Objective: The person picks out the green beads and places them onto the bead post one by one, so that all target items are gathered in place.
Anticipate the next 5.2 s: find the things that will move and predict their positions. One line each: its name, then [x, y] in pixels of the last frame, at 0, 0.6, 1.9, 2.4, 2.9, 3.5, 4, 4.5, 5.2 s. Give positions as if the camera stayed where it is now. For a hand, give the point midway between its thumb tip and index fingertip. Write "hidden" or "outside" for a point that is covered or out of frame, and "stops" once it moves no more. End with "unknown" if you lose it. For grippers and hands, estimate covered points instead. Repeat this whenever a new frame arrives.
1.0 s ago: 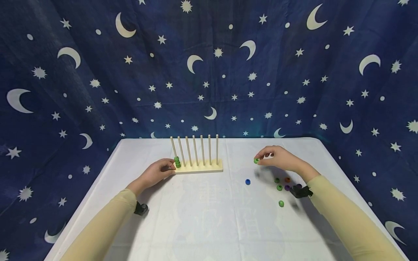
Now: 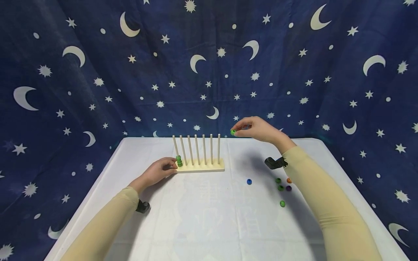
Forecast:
green bead: [233, 132] [220, 130] [192, 129] [181, 132] [175, 134] [173, 135] [178, 155] stops
right hand: [235, 132] [221, 129] [193, 129] [182, 133] [176, 133] [174, 134] [173, 135] [177, 131] [189, 127]

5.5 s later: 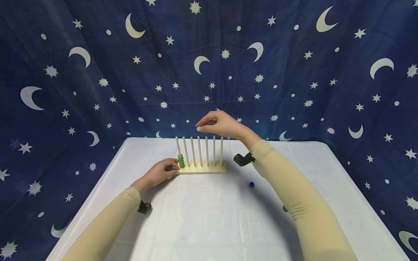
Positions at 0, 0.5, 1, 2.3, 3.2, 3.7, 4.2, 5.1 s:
right hand: [200, 128] [215, 128] [229, 130] [257, 145] [273, 160] [281, 171] [286, 180] [286, 183]

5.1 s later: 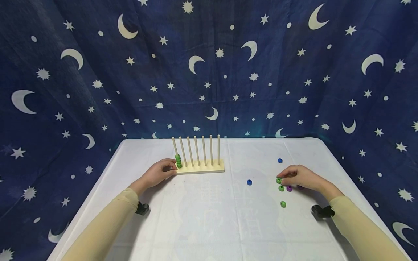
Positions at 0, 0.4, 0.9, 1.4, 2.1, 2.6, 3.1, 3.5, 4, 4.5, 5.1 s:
green bead: [279, 181] [278, 180] [279, 181] [279, 181] [279, 181] [279, 181] [279, 181] [279, 177] [276, 163] [264, 150] [245, 137]
right hand: [282, 180] [282, 180] [282, 180] [282, 180] [282, 181] [282, 181] [282, 181] [282, 178] [278, 164] [266, 151] [248, 138]

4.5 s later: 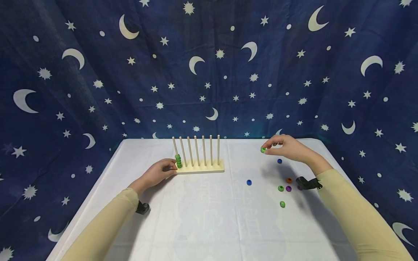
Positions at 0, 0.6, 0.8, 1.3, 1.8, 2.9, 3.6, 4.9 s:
green bead: [263, 150] [245, 137] [240, 136] [226, 133] [210, 132] [179, 135] [173, 136] [177, 154]
right hand: [265, 151] [248, 138] [242, 136] [228, 133] [211, 132] [179, 134] [174, 136] [176, 133]

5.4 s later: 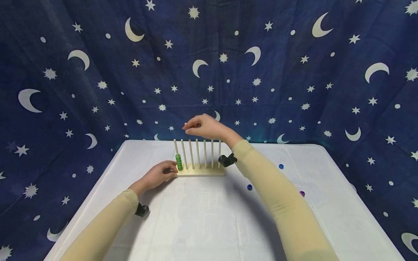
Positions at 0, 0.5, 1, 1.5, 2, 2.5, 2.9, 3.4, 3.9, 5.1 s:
right hand: [186, 131] [213, 132] [247, 147] [274, 170] [283, 180] [286, 187] [286, 191] [286, 194] stops

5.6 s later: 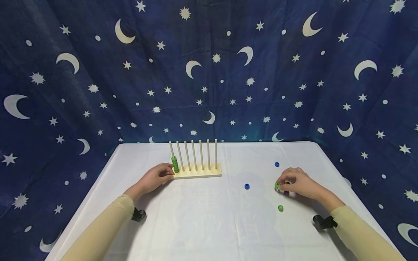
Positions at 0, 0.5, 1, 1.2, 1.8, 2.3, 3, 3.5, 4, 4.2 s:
green bead: [278, 186] [271, 166] [252, 150] [244, 143] [225, 133] [207, 133] [187, 135] [176, 137] [170, 138] [170, 139]
right hand: [280, 186] [273, 168] [254, 151] [246, 145] [227, 134] [209, 133] [188, 136] [178, 137] [172, 139] [171, 139]

